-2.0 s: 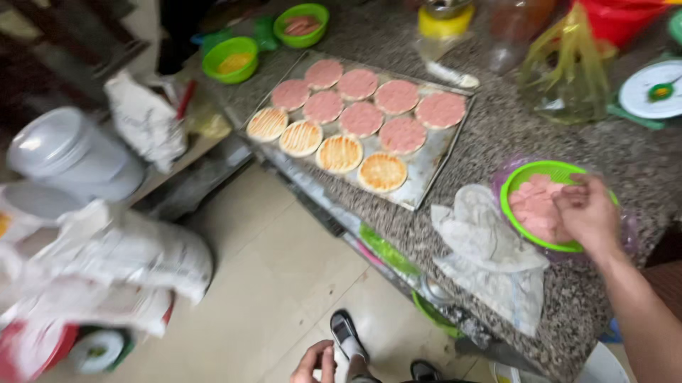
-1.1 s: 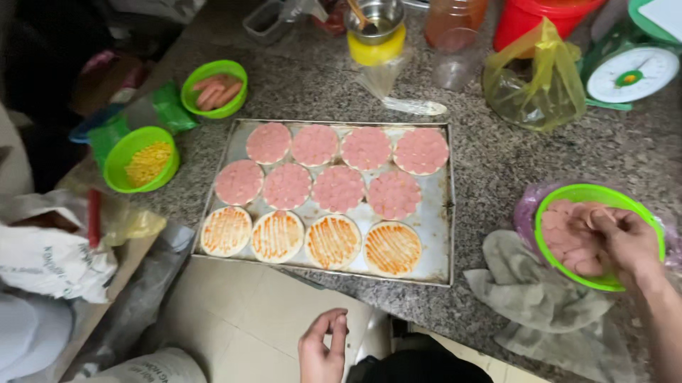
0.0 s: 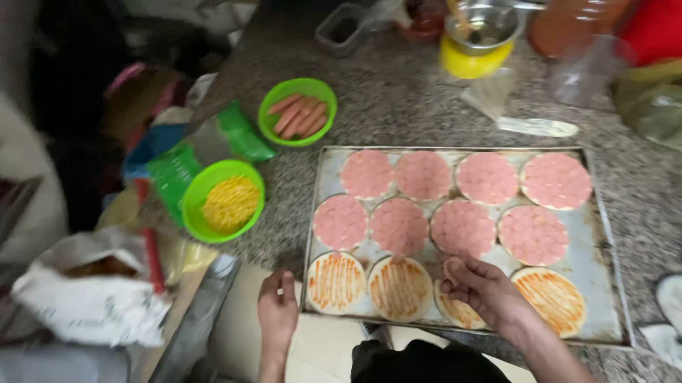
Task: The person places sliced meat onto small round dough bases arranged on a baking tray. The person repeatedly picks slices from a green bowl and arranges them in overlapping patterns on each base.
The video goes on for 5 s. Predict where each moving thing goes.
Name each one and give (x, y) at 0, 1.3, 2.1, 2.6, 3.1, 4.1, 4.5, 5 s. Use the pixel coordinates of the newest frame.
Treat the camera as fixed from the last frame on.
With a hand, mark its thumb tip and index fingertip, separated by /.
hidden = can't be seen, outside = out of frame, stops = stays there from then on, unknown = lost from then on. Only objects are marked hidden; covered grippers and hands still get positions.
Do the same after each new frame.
metal baking tray with dough bases: (460, 239) (506, 242) (522, 260) (522, 260) (503, 239) (478, 236) (482, 214) (506, 212)
handful of pink sausage slices: (454, 270) (481, 323) (462, 362) (474, 362) (514, 308) (659, 265) (670, 268) (467, 256)
left hand: (286, 274)/(284, 266) (392, 359)/(404, 373) (461, 372)/(456, 369) (481, 377)/(478, 371) outside (326, 274)/(342, 286) (341, 228)/(346, 235) (365, 271)/(353, 263)
right hand: (451, 267)/(445, 271) (490, 325)/(468, 318) (451, 349)/(445, 349) (468, 357)/(457, 349) (519, 305)/(509, 300) (665, 259)/(662, 258) (675, 263)/(672, 265) (482, 252)/(470, 253)

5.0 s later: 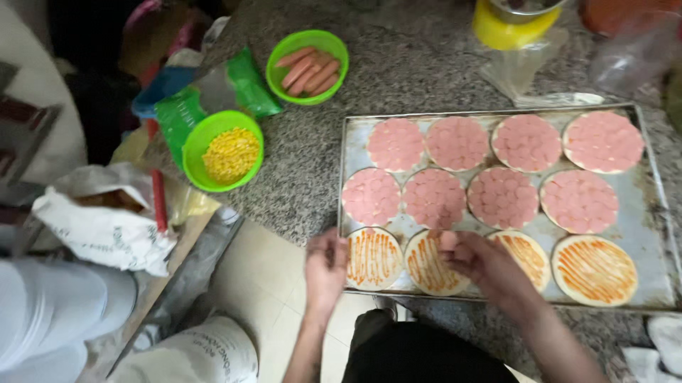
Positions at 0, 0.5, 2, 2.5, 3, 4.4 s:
handful of pink sausage slices: (449, 242) (407, 273) (401, 259) (394, 259) (404, 253) (395, 270)
round pink sausage slice: hidden hidden hidden (387, 259) (369, 241) (369, 242)
left hand: (341, 240)/(334, 231) (398, 274)/(399, 266) (369, 237)/(363, 241) (388, 259)/(386, 258) (372, 254)/(372, 256) (381, 273)/(378, 272)
right hand: (464, 239)/(452, 239) (404, 261)/(400, 266) (402, 258)/(400, 252) (396, 255)/(392, 250) (406, 252)/(400, 252) (393, 274)/(388, 262)

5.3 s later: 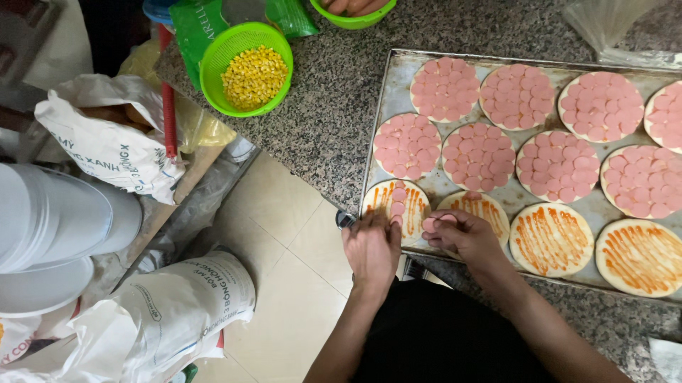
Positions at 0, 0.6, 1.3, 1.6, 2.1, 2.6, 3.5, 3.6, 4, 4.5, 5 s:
handful of pink sausage slices: (433, 224) (423, 231) (432, 220) (431, 221) (430, 220) (419, 220) (429, 214) (429, 214) (422, 214) (420, 220) (429, 203)
round pink sausage slice: hidden (413, 229) (397, 222) stops
round pink sausage slice: hidden hidden hidden hidden hidden (413, 220) (398, 237) stops
left hand: (399, 220)/(388, 230) (417, 232)/(415, 232) (380, 236)/(379, 238) (401, 236)/(394, 238) (396, 237)/(387, 247) (411, 222)/(411, 219) (396, 233)/(400, 224) (397, 232)/(399, 224) (398, 226)/(402, 221) (411, 215)/(414, 214) (371, 194)/(369, 200)
right hand: (433, 224)/(431, 214) (422, 225)/(418, 223) (439, 211)/(433, 213) (434, 218)/(436, 214) (429, 222)/(430, 214) (416, 218)/(413, 209) (433, 206)/(432, 208) (432, 206)/(431, 209) (426, 202)/(422, 207) (417, 212)/(422, 218) (430, 192)/(430, 199)

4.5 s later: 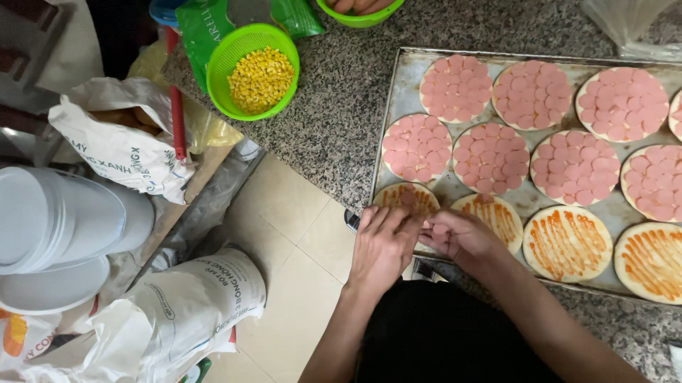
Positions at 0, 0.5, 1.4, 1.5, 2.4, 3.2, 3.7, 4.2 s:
handful of pink sausage slices: (428, 226) (438, 208) (427, 206) (422, 205) (424, 213) stops
left hand: (418, 224)/(422, 223) (378, 200)/(376, 205) (393, 187)/(386, 193) (404, 196)/(401, 198) (383, 193)/(376, 197) (418, 230)/(414, 225) (375, 210)/(375, 212) (377, 205)/(371, 213)
right hand: (425, 217)/(430, 223) (438, 197)/(438, 203) (433, 202)/(430, 205) (429, 202)/(424, 203) (428, 205)/(421, 204) (422, 202)/(413, 195) (422, 211)/(410, 208) (416, 215)/(408, 210)

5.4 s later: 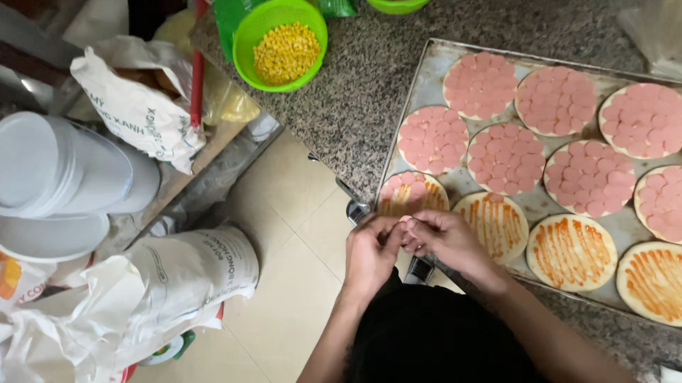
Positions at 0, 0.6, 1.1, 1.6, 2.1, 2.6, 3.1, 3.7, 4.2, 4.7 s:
handful of pink sausage slices: (407, 223) (427, 217) (429, 214) (413, 217) (407, 226) (426, 216) (418, 217) hidden hidden hidden
left hand: (405, 226)/(404, 227) (376, 205)/(376, 212) (385, 204)/(378, 206) (396, 210)/(395, 207) (398, 227)/(398, 227) (389, 217)/(384, 221) (386, 217)/(378, 221) (393, 229)/(388, 230) (394, 225)/(388, 228) (396, 226)/(387, 234)
right hand: (408, 222)/(403, 225) (427, 214)/(416, 205) (421, 208)/(419, 201) (417, 219)/(412, 209) (414, 226)/(409, 220) (429, 221)/(427, 209) (422, 222)/(420, 214) (410, 226)/(405, 222) (432, 210)/(426, 208) (459, 206)/(451, 203)

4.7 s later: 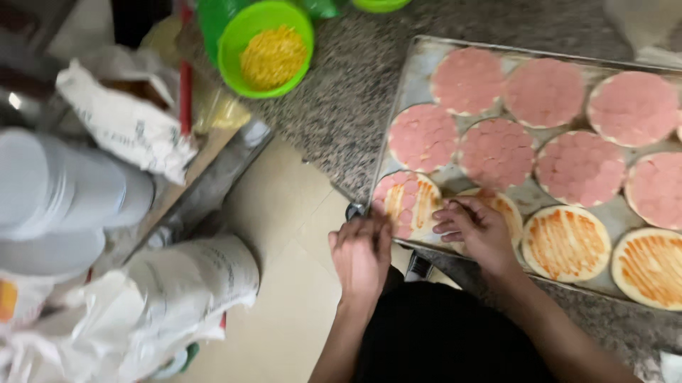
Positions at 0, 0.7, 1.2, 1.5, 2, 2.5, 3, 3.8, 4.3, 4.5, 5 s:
handful of pink sausage slices: hidden hidden hidden hidden outside outside outside (547, 246) (461, 234) (456, 226) (450, 218)
left hand: (389, 230)/(380, 238) (498, 253)/(490, 254) (535, 262)/(530, 262) (631, 284)/(621, 280) (673, 308)/(659, 300) (638, 303)/(633, 296) (627, 301)/(623, 295) (556, 246)/(564, 229) (440, 232)/(433, 238) (380, 212)/(382, 217) (394, 194)/(391, 197)
right hand: (450, 205)/(443, 203) outside outside outside outside outside outside (533, 242)/(519, 226) (463, 228)/(456, 223) (460, 218)/(454, 221) (448, 214)/(450, 217)

